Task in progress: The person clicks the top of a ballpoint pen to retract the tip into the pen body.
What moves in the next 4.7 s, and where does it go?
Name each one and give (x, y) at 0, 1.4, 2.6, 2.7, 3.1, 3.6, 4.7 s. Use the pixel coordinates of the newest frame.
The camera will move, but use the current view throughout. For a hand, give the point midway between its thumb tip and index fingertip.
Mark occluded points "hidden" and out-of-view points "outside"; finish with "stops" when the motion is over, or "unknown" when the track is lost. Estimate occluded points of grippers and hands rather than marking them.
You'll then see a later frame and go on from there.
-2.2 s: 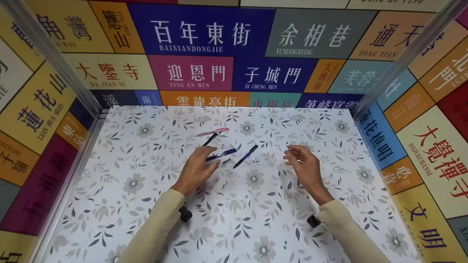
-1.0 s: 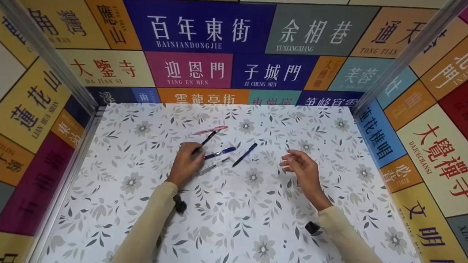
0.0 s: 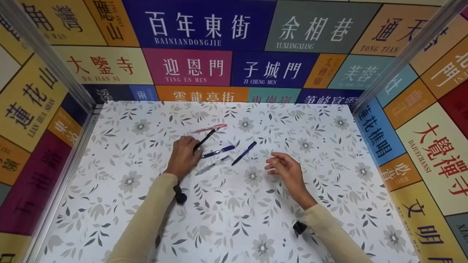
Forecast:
black ballpoint pen: (203, 141) (202, 139) (220, 145) (221, 146) (230, 151) (237, 156) (246, 160)
left hand: (206, 143) (202, 141) (220, 148) (222, 148) (230, 152) (236, 158) (246, 163)
right hand: (276, 154) (275, 152) (268, 150) (268, 149) (268, 149) (266, 149) (263, 149)

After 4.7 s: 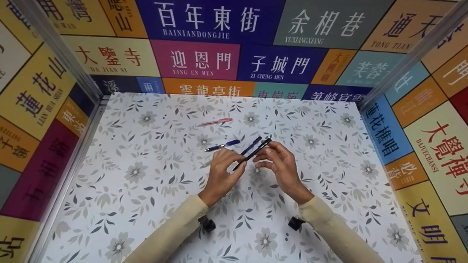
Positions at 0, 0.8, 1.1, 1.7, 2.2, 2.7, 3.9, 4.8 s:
black ballpoint pen: (252, 154) (257, 158) (258, 158) (259, 157) (260, 156) (260, 158) stops
left hand: (252, 157) (256, 161) (256, 162) (258, 162) (258, 163) (259, 165) stops

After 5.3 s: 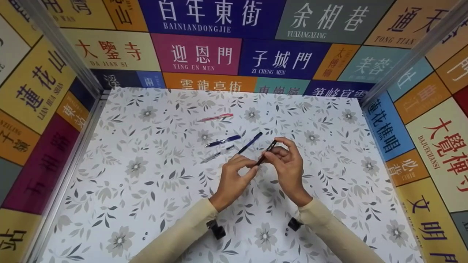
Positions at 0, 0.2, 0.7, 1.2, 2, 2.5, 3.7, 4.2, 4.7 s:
black ballpoint pen: (264, 155) (264, 155) (265, 154) (265, 153) (263, 151) (256, 150) (221, 155) (214, 155) (207, 156)
left hand: (264, 162) (264, 162) (264, 161) (265, 161) (261, 159) (254, 158) (223, 159) (215, 161) (207, 162)
right hand: (274, 144) (275, 143) (275, 143) (276, 140) (277, 140) (280, 140) (278, 148) (279, 154) (284, 156)

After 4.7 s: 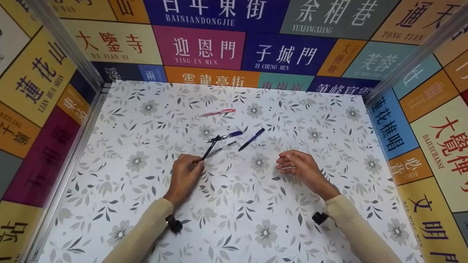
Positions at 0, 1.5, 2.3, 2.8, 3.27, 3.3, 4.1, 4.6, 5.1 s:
black ballpoint pen: (208, 151) (188, 151) (181, 152) stops
left hand: (208, 158) (190, 155) (183, 152) (193, 151) (204, 152) (205, 152) (213, 151) stops
right hand: (286, 153) (294, 152) (292, 154) (292, 155) (285, 158) (284, 158) (280, 156) (277, 155) (274, 154)

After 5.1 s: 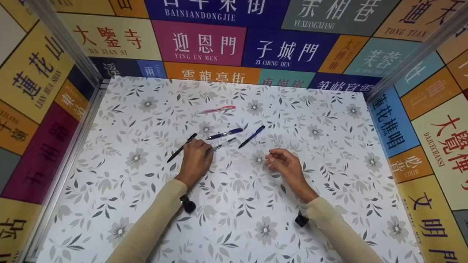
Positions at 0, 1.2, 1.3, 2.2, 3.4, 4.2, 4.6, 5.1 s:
clear ballpoint pen with grey grip: (219, 147) (231, 143) (232, 142) (247, 146) (255, 150) (257, 151) stops
left hand: (217, 147) (229, 147) (230, 147) (241, 152) (249, 156) (251, 156) (253, 157) (256, 159)
right hand: (275, 152) (274, 149) (274, 149) (273, 147) (268, 141) (265, 141) (268, 138) (270, 138)

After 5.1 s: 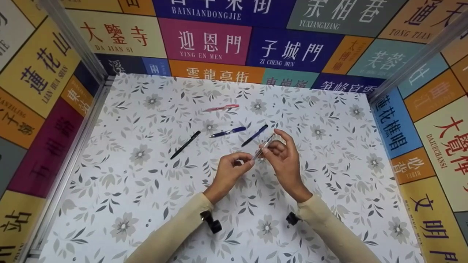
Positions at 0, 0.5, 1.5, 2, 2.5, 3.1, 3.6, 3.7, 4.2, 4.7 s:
clear ballpoint pen with grey grip: (263, 148) (264, 151) (265, 155) (266, 157) (266, 156) (260, 157) (248, 158) (245, 158) (235, 158) (228, 159)
left hand: (259, 157) (261, 159) (261, 165) (261, 165) (261, 165) (253, 164) (244, 164) (242, 164) (231, 164) (223, 164)
right hand: (274, 136) (275, 139) (274, 145) (276, 147) (276, 145) (279, 142) (283, 143) (283, 143) (286, 147) (288, 149)

